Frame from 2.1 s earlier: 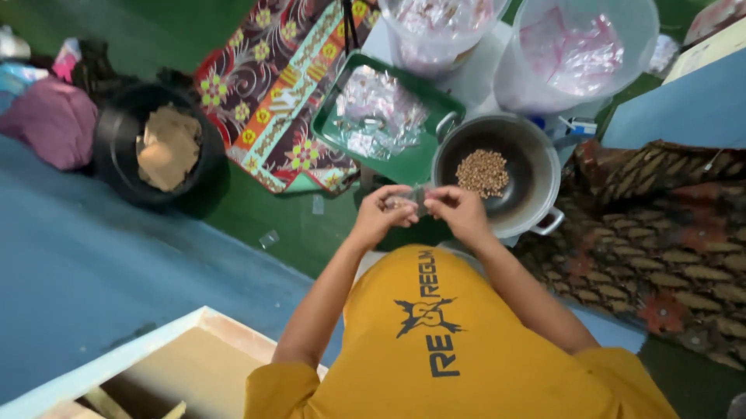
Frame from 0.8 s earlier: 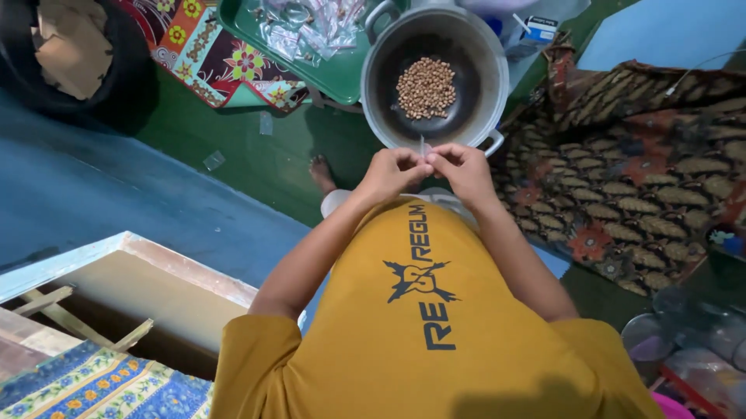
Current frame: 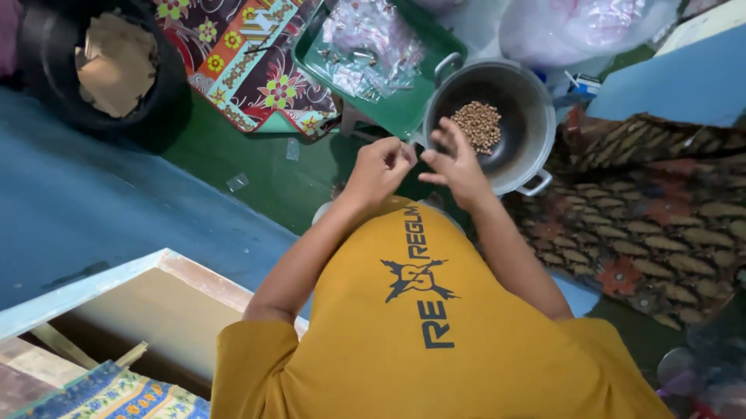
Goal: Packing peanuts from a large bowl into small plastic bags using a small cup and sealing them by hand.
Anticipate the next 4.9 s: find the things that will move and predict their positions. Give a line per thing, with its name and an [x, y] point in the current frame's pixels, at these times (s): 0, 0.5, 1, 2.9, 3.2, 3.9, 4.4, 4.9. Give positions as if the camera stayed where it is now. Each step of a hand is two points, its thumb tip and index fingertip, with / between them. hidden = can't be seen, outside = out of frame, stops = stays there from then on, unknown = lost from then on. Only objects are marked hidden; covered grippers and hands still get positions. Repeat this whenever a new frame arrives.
small clear zip bag: [417, 143] [457, 126] [510, 119] hidden hidden hidden hidden hidden
small clear zip bag: hidden hidden hidden hidden hidden [335, 80] [399, 147] [425, 136]
left hand: [403, 161]/[403, 165] [417, 150]/[411, 155] [442, 168]/[436, 170] unknown
right hand: [427, 153]/[437, 130] [494, 130]/[493, 124] [525, 118]/[527, 108] unknown

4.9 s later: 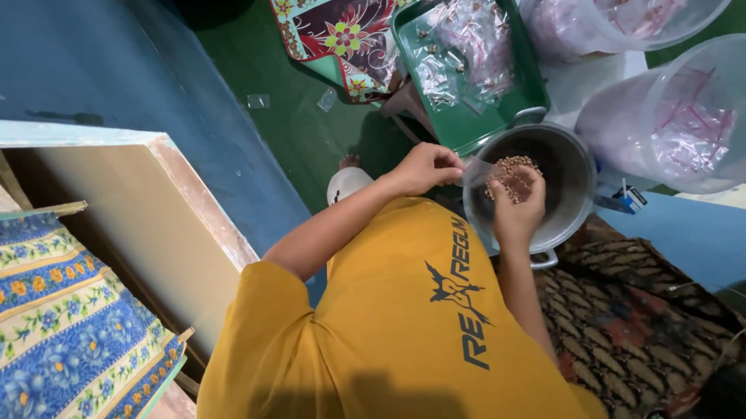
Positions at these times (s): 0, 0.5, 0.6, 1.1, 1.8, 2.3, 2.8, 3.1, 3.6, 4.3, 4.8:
small clear zip bag: [476, 173] [467, 177] [467, 175] [469, 173] [482, 196] [518, 176] [548, 182] [578, 180] hidden hidden hidden
left hand: [460, 176]/[460, 172] [463, 197]/[460, 194] [461, 196]/[457, 193] [462, 182]/[455, 193] [474, 192]/[483, 184] [465, 176]/[465, 166] [440, 173]/[441, 168] [425, 167]/[425, 162] [437, 113]/[438, 106] [428, 59]/[423, 58] [453, 135]/[444, 125]
right hand: [492, 181]/[511, 172] [471, 186]/[473, 186] [472, 186]/[473, 185] [465, 189]/[468, 185] [499, 193]/[488, 183] [550, 200]/[549, 196] [563, 189]/[571, 185] [599, 201]/[603, 193] [641, 210]/[646, 193] [533, 221]/[534, 217] [461, 140]/[474, 127]

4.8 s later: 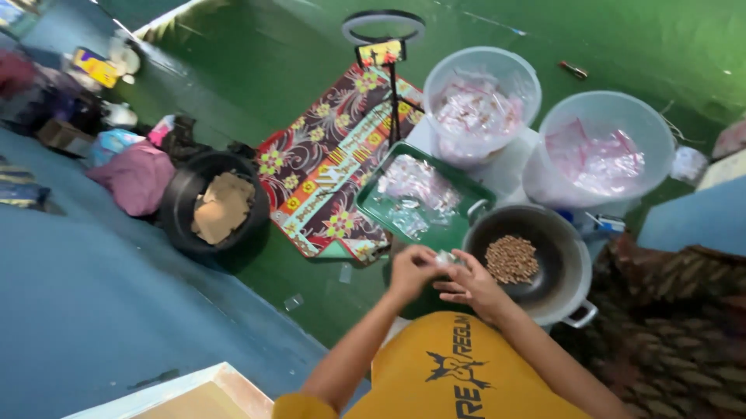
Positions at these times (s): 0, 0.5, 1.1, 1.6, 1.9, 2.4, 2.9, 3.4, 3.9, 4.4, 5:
small clear zip bag: [446, 261] [430, 271] [463, 286] [508, 309] [527, 304] [505, 303] [503, 259] [522, 252] [575, 209] hidden hidden
left hand: [444, 268]/[433, 264] [421, 273]/[420, 270] [464, 301]/[459, 303] [506, 304]/[500, 311] [524, 310]/[517, 311] [491, 301]/[492, 297] [448, 290]/[446, 284] [428, 303]/[425, 298] [438, 309]/[436, 305] [436, 279]/[432, 274] [397, 228]/[395, 227]
right hand: [451, 269]/[456, 252] [445, 275]/[448, 260] [466, 299]/[466, 296] [512, 306]/[511, 306] [531, 312]/[532, 310] [514, 296]/[518, 281] [528, 265]/[528, 257] [536, 252]/[539, 247] [595, 210]/[599, 207] [558, 234]/[558, 227] [532, 304]/[533, 296]

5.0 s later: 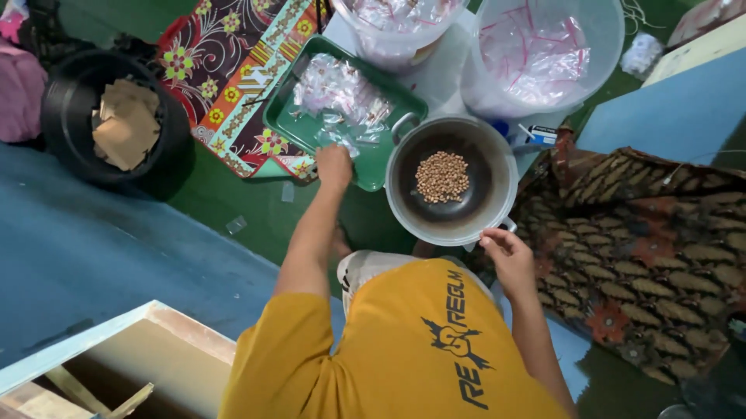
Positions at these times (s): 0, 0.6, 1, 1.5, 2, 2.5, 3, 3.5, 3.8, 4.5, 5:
small clear zip bag: hidden [390, 180] [391, 212] [381, 204] [413, 217] [410, 223] [408, 225] [418, 223] [424, 218] [497, 195] [535, 161]
small clear zip bag: hidden [386, 165] [415, 201] [483, 207] [456, 237] [453, 246] [451, 255] [449, 263] [454, 256] hidden hidden
left hand: [344, 158]/[342, 158] [377, 175]/[376, 172] [392, 222]/[385, 221] [381, 213]/[381, 207] [412, 232]/[409, 223] [415, 250]/[410, 245] [399, 235]/[396, 240] [404, 233]/[399, 223] [405, 228]/[402, 219] [406, 233]/[403, 225] [403, 237]/[401, 230]
right hand: [482, 241]/[484, 233] [434, 225]/[446, 196] [415, 209]/[414, 199] [476, 194]/[464, 208] [432, 225]/[430, 221] [418, 241]/[417, 243] [418, 237]/[421, 242] [437, 227]/[425, 223] [444, 221]/[440, 216] [511, 199]/[513, 195] [571, 163]/[572, 155]

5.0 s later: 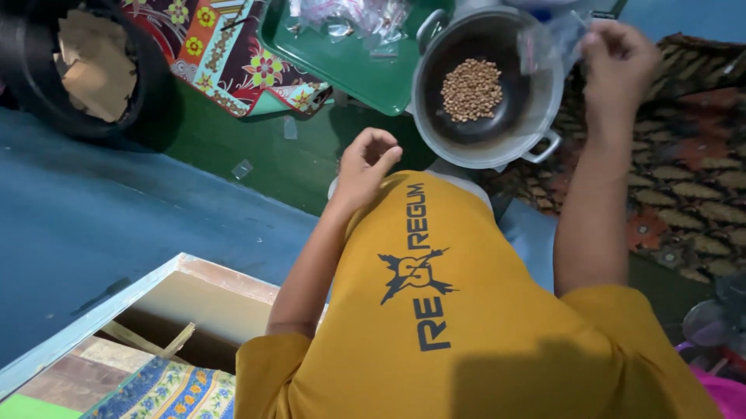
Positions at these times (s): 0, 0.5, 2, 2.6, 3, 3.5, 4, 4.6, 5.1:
small clear zip bag: hidden [633, 24] [361, 154] [370, 143] [392, 145] [423, 156] [446, 145] [384, 165] [371, 149]
left hand: [396, 154]/[393, 146] [416, 155]/[413, 148] [353, 155]/[352, 149] [353, 152]/[357, 145] [397, 164]/[391, 160] [428, 161]/[422, 157] [441, 150]/[442, 153] [375, 165]/[376, 159] [356, 147]/[351, 138]
right hand: [592, 40]/[595, 29] outside [373, 166]/[372, 154] [394, 142]/[392, 130] [392, 167]/[398, 155] [430, 154]/[427, 150] [451, 154]/[455, 149] [390, 170]/[392, 165] [397, 143]/[392, 139]

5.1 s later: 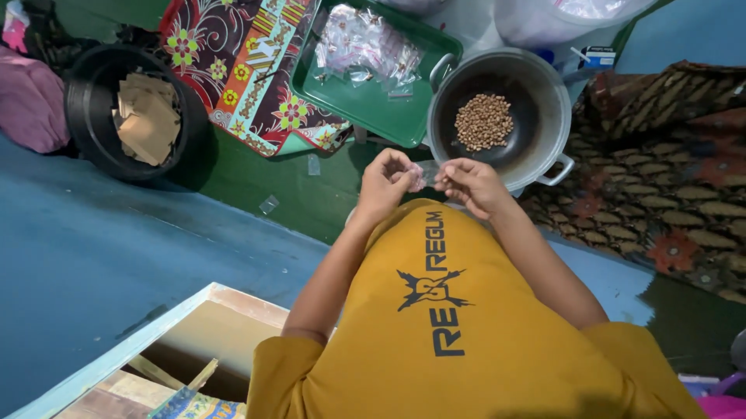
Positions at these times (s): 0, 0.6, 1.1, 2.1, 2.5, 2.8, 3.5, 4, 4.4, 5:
small clear zip bag: [427, 173] [499, 120] [566, 51] hidden hidden hidden hidden hidden hidden hidden
small clear zip bag: hidden hidden hidden hidden hidden [341, 45] [430, 149] [432, 166] [429, 176] [436, 160]
left hand: [414, 172]/[409, 165] [419, 171]/[416, 166] [414, 169]/[413, 167] [335, 31]/[319, 2] [340, 32]/[338, 25] [350, 48]/[337, 49] [420, 155]/[412, 145] [424, 164]/[421, 156] [431, 171]/[428, 163] [431, 175]/[427, 160]
right hand: [450, 167]/[443, 164] [510, 117]/[515, 115] [595, 44]/[600, 36] [487, 163]/[484, 155] [482, 156]/[481, 148] [455, 157]/[451, 148] [439, 144]/[444, 137] [444, 148]/[448, 139] [434, 165]/[443, 149] [443, 150]/[448, 145]

